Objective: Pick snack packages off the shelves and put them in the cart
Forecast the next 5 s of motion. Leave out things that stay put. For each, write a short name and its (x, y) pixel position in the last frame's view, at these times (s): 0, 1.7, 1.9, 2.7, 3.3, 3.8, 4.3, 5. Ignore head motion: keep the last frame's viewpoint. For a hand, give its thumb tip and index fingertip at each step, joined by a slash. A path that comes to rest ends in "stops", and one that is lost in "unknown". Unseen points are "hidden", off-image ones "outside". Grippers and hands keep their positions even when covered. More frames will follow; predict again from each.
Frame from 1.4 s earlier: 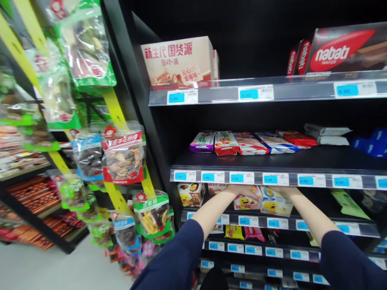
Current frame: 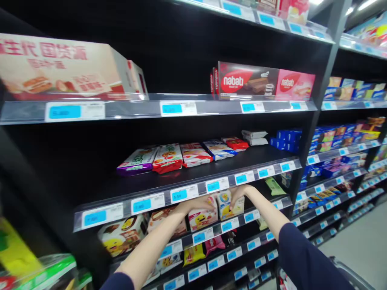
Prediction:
white wafer packet: (255, 134) (284, 237) outside outside outside outside outside outside
left hand: (218, 209)/(222, 199) outside/(223, 256) outside outside outside outside outside outside
right hand: (231, 210)/(221, 201) (313, 210)/(316, 219) outside outside outside outside outside outside

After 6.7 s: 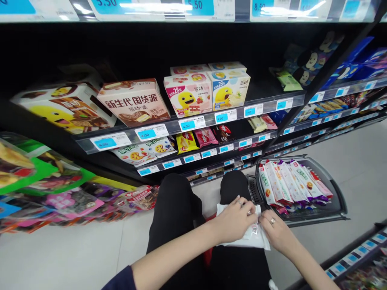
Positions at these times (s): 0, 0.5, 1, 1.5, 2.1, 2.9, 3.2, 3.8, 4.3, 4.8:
white wafer packet: (244, 226) (245, 227) (243, 228) (244, 229) (242, 235) (241, 239) (243, 246) (244, 249) (238, 244) (241, 245)
left hand: (251, 220)/(251, 220) (234, 218)/(235, 218) (227, 226)/(230, 219) (229, 227)/(225, 211) (229, 247)/(229, 223) (229, 231)/(223, 235) (229, 244)/(230, 231) (230, 237)/(232, 240) (220, 223)/(219, 231) (233, 228)/(224, 231)
right hand: (263, 221)/(260, 226) (260, 217)/(262, 226) (263, 219)/(262, 226) (245, 228)/(240, 227) (251, 239)/(239, 236) (246, 243)/(237, 241) (248, 242)/(242, 245) (248, 240)/(247, 245) (238, 232)/(243, 236) (246, 232)/(255, 239)

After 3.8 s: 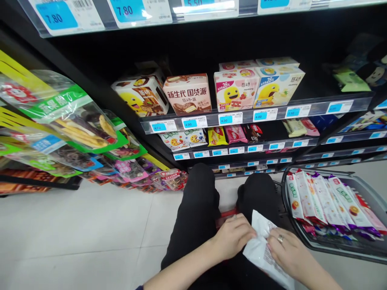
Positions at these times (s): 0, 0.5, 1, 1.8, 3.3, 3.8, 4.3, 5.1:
white wafer packet: (267, 250) (260, 244) (263, 246) (269, 241) hidden hidden hidden hidden
white and purple blueberry cookie pouch: (195, 138) (195, 138) (195, 138) (195, 138) (195, 138) (195, 137) (198, 181) (235, 201)
left hand: (254, 233)/(255, 237) (242, 218)/(240, 226) (256, 227)/(246, 227) (251, 216)/(256, 221) (197, 150)/(187, 141) (183, 140)/(187, 141) (178, 168)/(174, 173) (204, 195)/(208, 191)
right hand: (273, 243)/(270, 248) (262, 232)/(266, 238) (270, 235)/(279, 245) (302, 242)/(288, 238) unknown

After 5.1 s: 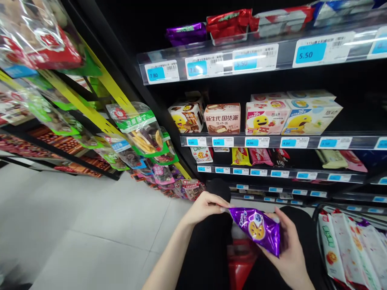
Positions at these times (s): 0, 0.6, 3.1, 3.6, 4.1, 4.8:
white and purple blueberry cookie pouch: (256, 228) (261, 234) outside outside hidden hidden
white and red strawberry cookie pouch: (201, 154) (201, 154) hidden hidden (227, 207) (239, 189)
left hand: (227, 212)/(230, 209) (220, 217)/(245, 199) unknown
right hand: (261, 240)/(273, 211) (268, 264)/(261, 278) outside outside unknown

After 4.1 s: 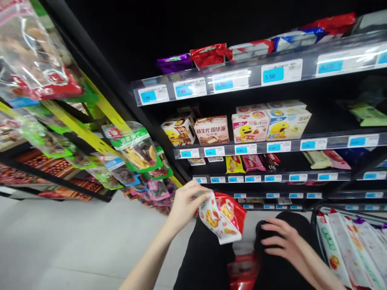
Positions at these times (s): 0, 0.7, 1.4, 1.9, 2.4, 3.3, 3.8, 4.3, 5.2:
white and red strawberry cookie pouch: (221, 216) (234, 197) (234, 198) (232, 195) (205, 208) (241, 200) (245, 208) (238, 202) (242, 199)
left hand: (209, 194)/(211, 194) (234, 200)/(228, 188) (233, 203)/(228, 192) (225, 193)/(229, 191) (208, 195)/(219, 198) (226, 194)/(233, 192) (242, 215)/(246, 204) (235, 200)/(235, 199) (237, 207)/(238, 195)

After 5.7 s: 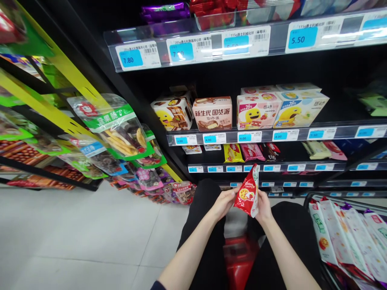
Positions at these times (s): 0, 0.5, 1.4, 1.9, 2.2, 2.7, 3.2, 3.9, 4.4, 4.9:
white and red strawberry cookie pouch: (248, 193) (253, 198) (243, 188) (239, 188) (210, 192) (215, 195) (241, 188) (236, 190) stops
left hand: (236, 193)/(244, 188) (247, 212)/(245, 188) (245, 201)/(234, 183) (232, 194)/(237, 185) (215, 187)/(228, 191) (218, 190)/(230, 193) (239, 194)/(233, 188) (233, 196)/(236, 187) (226, 188)/(238, 188) (233, 188)/(234, 181)

